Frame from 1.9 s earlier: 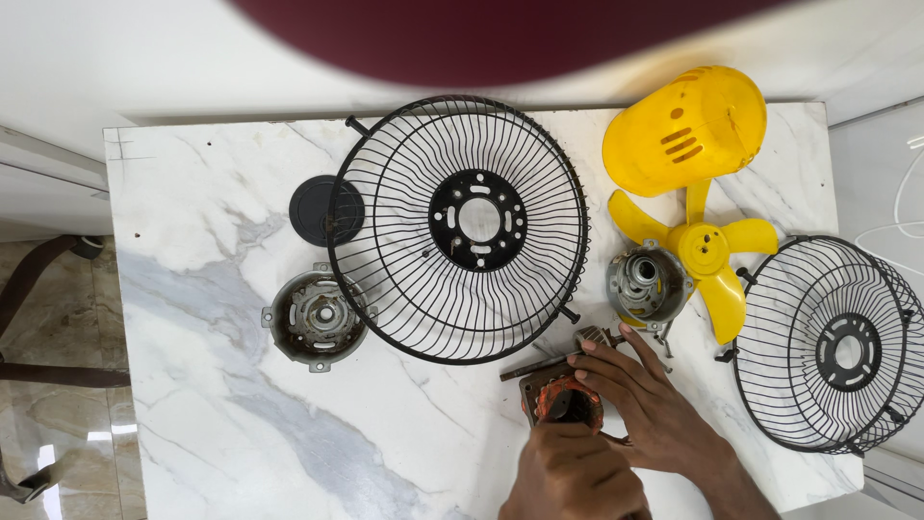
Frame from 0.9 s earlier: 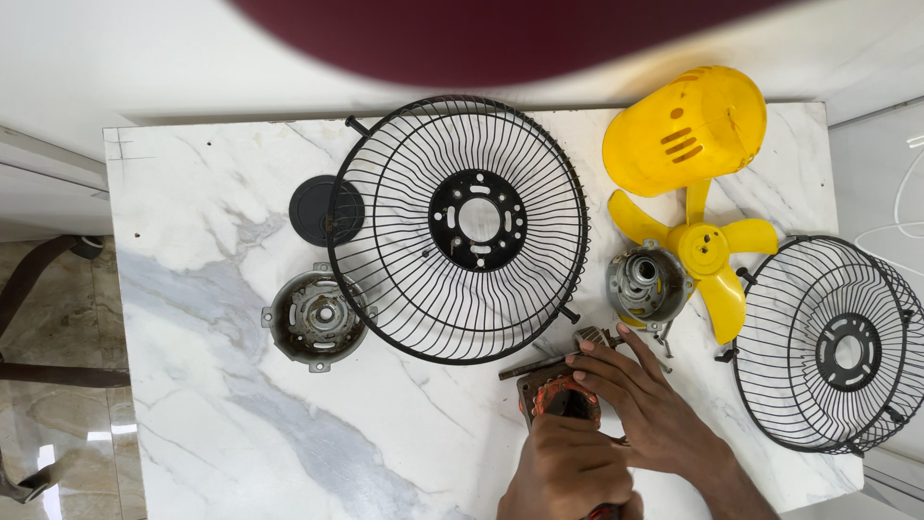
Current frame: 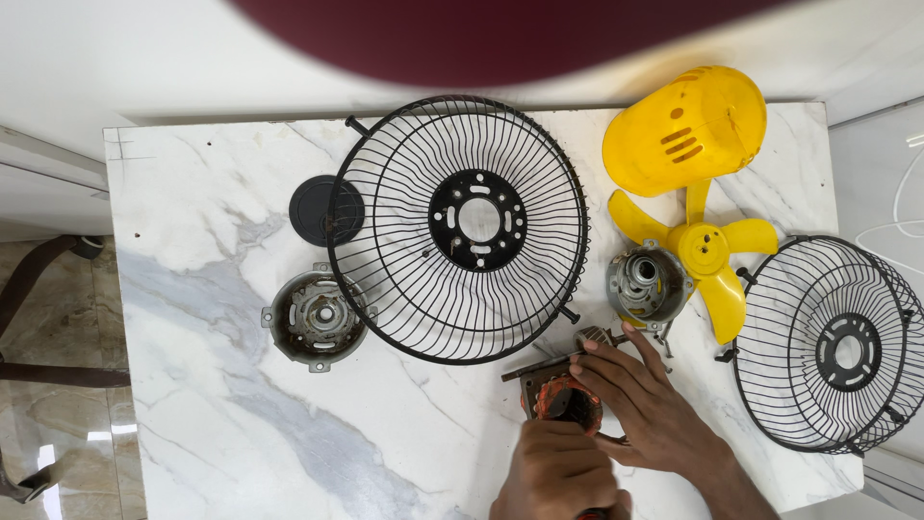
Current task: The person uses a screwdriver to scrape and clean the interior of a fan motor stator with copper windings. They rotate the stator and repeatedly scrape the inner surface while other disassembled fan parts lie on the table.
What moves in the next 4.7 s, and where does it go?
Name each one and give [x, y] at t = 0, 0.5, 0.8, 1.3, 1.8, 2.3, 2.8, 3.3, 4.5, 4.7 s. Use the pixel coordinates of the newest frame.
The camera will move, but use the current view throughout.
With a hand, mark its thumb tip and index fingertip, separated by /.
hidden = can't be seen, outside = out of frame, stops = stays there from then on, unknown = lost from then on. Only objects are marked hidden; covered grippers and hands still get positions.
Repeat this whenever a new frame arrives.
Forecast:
motor stator with copper windings: [563, 400] [577, 390] [580, 388] [582, 396] [582, 396] [582, 396] [582, 395] [581, 398] [582, 393] [587, 400]
red and black screwdriver: [582, 484] [519, 419] [493, 435] [537, 434] [555, 451] [537, 446] [517, 417] [496, 408] [583, 449] [614, 449]
left hand: [618, 492]/[580, 500] [530, 405]/[510, 424] [512, 411]/[496, 417] [567, 430]/[534, 427] [561, 419]/[543, 421] [550, 423]/[540, 419] [556, 415]/[518, 413] [558, 415]/[496, 418] [594, 439]/[618, 443] [620, 477]/[579, 386]
right hand: [581, 433]/[576, 366] [589, 418]/[603, 397] [592, 417]/[599, 387] [584, 427]/[602, 375] [586, 426]/[602, 373] [585, 426]/[602, 373] [587, 422]/[597, 366] [592, 422]/[593, 363] [585, 488]/[590, 441] [606, 474]/[622, 427]

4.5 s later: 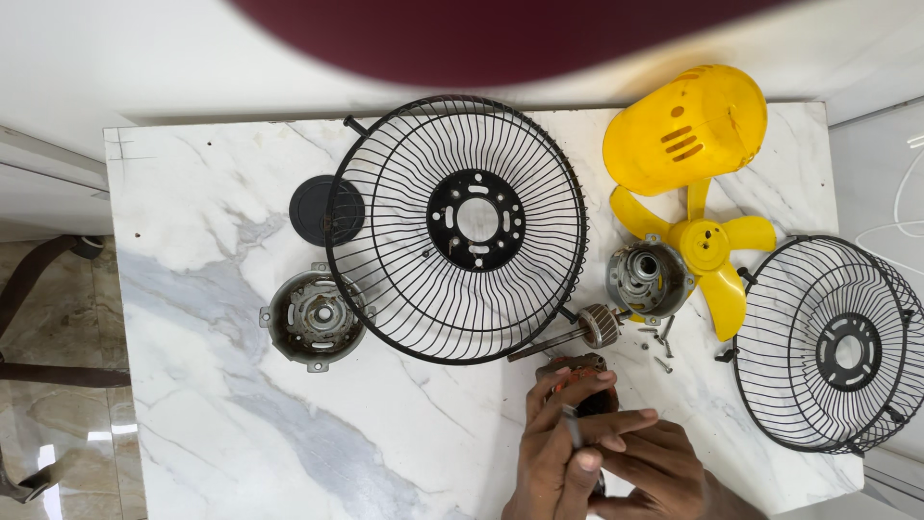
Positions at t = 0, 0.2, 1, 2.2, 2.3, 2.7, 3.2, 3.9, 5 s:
motor stator with copper windings: [580, 391] [586, 398] [555, 409] [569, 412] [570, 411] [568, 410] [567, 410] [549, 400] [482, 402]
red and black screwdriver: [582, 448] [613, 448] [707, 414] [735, 471] [742, 482] [715, 492] [726, 486] [726, 444] [632, 410]
left hand: [593, 437]/[617, 441] [619, 476]/[577, 385] [561, 456]/[541, 382] [591, 454]/[567, 384] [594, 457]/[575, 387] [592, 446]/[573, 389] [592, 437]/[575, 388] [573, 426]/[570, 395] [509, 427]/[515, 397]
right hand: [583, 487]/[589, 439] [605, 472]/[621, 425] [641, 421]/[665, 388] [667, 456]/[690, 418] [670, 461]/[702, 423] [649, 465]/[692, 442] [660, 461]/[698, 426] [670, 436]/[687, 393] [632, 413]/[632, 395]

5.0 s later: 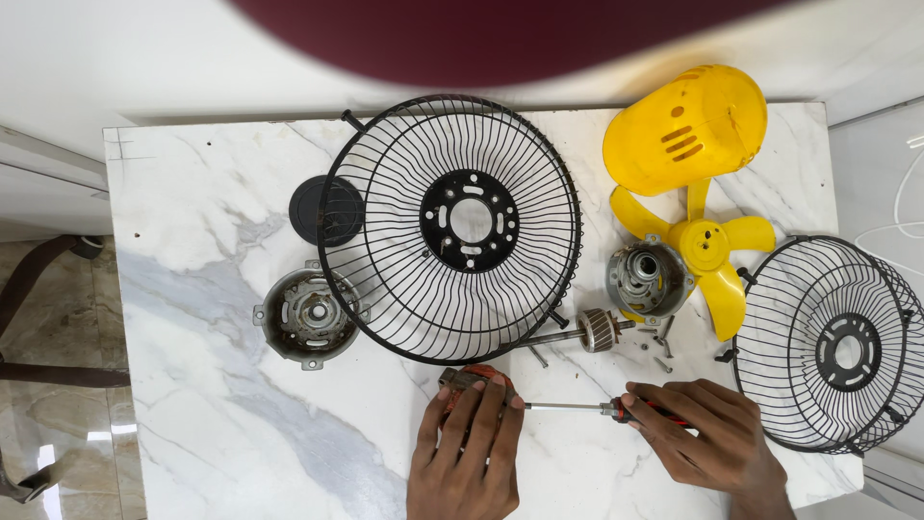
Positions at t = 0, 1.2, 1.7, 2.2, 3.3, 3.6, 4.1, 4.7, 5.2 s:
motor stator with copper windings: [479, 402] [483, 412] [485, 419] [491, 421] [487, 426] [485, 426] [480, 431] [477, 422] [466, 420]
red and black screwdriver: [630, 410] [624, 439] [623, 439] [624, 433] [612, 423] [613, 415] [609, 431] [601, 422] [589, 412]
left hand: [506, 427]/[512, 397] [517, 435]/[515, 403] [495, 455]/[474, 382] [515, 433]/[502, 395] [508, 444]/[497, 399] [508, 448]/[495, 396] [492, 471]/[485, 398] [492, 430]/[489, 390] [481, 458]/[451, 359]
right hand: [630, 413]/[629, 395] [634, 460]/[625, 418] [643, 447]/[633, 427] [634, 449]/[634, 410] [615, 441]/[602, 417] [613, 428]/[615, 395] [609, 439]/[618, 411] [605, 440]/[604, 409] [589, 420]/[594, 396]

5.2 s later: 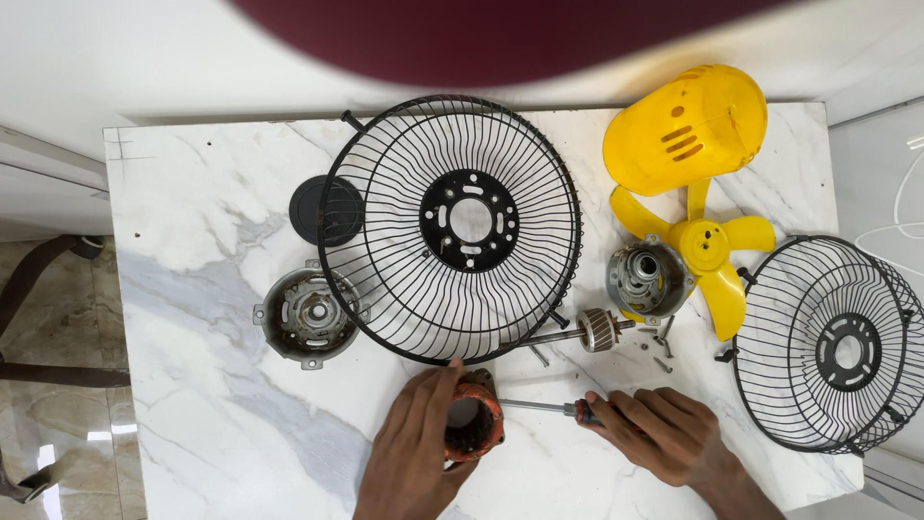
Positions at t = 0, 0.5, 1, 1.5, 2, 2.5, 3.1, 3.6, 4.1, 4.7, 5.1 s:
motor stator with copper windings: [465, 419] [449, 427] [454, 425] [461, 434] [456, 441] [459, 441] [464, 434] [476, 461] [463, 482] [467, 439] [474, 436]
red and black screwdriver: [589, 412] [572, 419] [577, 417] [581, 415] [579, 427] [592, 430] [604, 437] [606, 440] [616, 433] [593, 413] [607, 423]
left hand: [480, 458]/[451, 358] [468, 459]/[430, 379] [462, 462]/[437, 387] [464, 471]/[448, 394] [467, 481]/[444, 398] [473, 481]/[442, 398] [487, 474]/[443, 391] [498, 506]/[467, 412] [469, 508]/[461, 428] [479, 474]/[457, 396] [495, 477]/[457, 394]
right hand: [589, 420]/[594, 395] [572, 430]/[581, 399] [580, 417]/[590, 396] [578, 424]/[587, 398] [577, 446]/[572, 415] [594, 424]/[601, 410] [606, 430]/[610, 419] [611, 459]/[598, 434] [623, 451]/[610, 426] [590, 422]/[592, 394] [607, 428]/[610, 406]

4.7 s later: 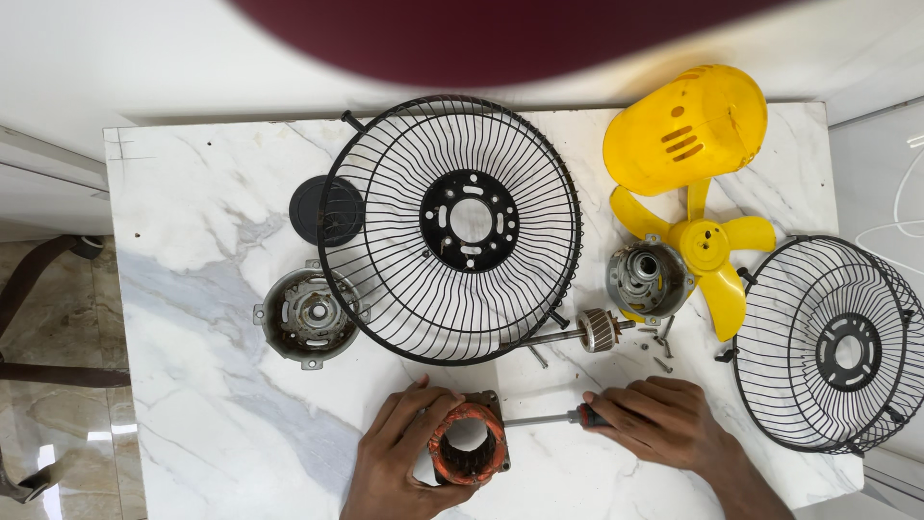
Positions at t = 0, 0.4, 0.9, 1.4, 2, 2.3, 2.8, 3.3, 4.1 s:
motor stator with copper windings: [468, 441] [475, 438] [480, 438] [475, 448] [488, 452] [493, 442] [479, 405] [461, 408] [487, 432]
red and black screwdriver: [593, 415] [607, 425] [606, 425] [612, 442] [608, 437] [611, 428] [595, 416] [588, 421] [623, 412]
left hand: [479, 476]/[457, 398] [495, 479]/[458, 396] [499, 479]/[460, 394] [497, 496]/[461, 403] [498, 493]/[478, 408] [506, 485]/[473, 398] [503, 439]/[427, 379] [513, 436]/[411, 374] [542, 488]/[457, 389]
right hand: [590, 424]/[593, 396] [607, 430]/[610, 408] [607, 442]/[604, 410] [630, 440]/[623, 422] [603, 452]/[606, 447] [615, 446]/[602, 410] [603, 432]/[596, 404] [585, 422]/[596, 398] [697, 436]/[683, 380]

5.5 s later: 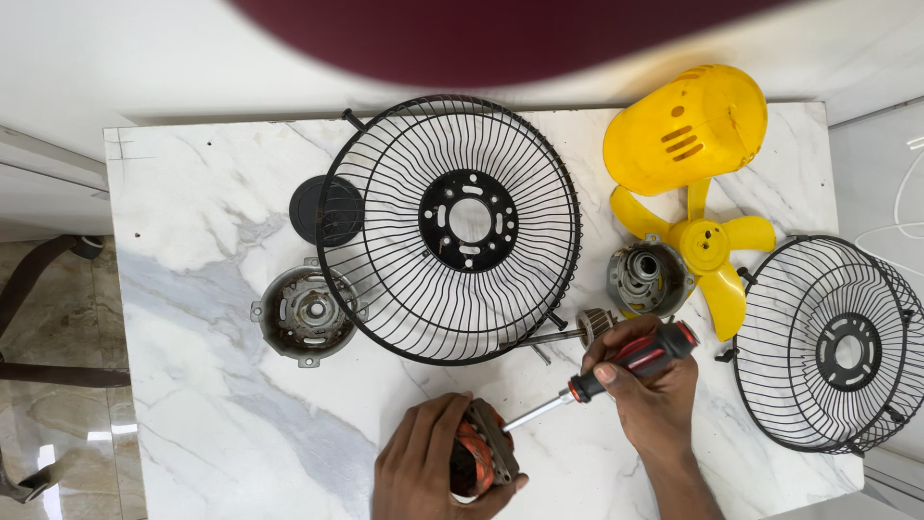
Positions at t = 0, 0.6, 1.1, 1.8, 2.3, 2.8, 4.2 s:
motor stator with copper windings: [481, 448] [459, 450] [467, 428] [456, 452] [452, 418] [447, 411] [529, 391]
red and black screwdriver: [595, 383] [580, 398] [593, 392] [582, 421] [594, 428] [592, 403] [672, 380]
left hand: [518, 477]/[460, 401] [500, 478]/[444, 397] [497, 447]/[456, 399] [491, 488]/[450, 402] [462, 445]/[460, 401] [474, 436]/[449, 405] [548, 407]/[528, 374]
right hand: [600, 370]/[612, 343] [617, 404]/[600, 353] [623, 397]/[629, 359] [610, 436]/[614, 404] [613, 457]/[630, 415] [615, 422]/[630, 379] [716, 402]/[720, 358]

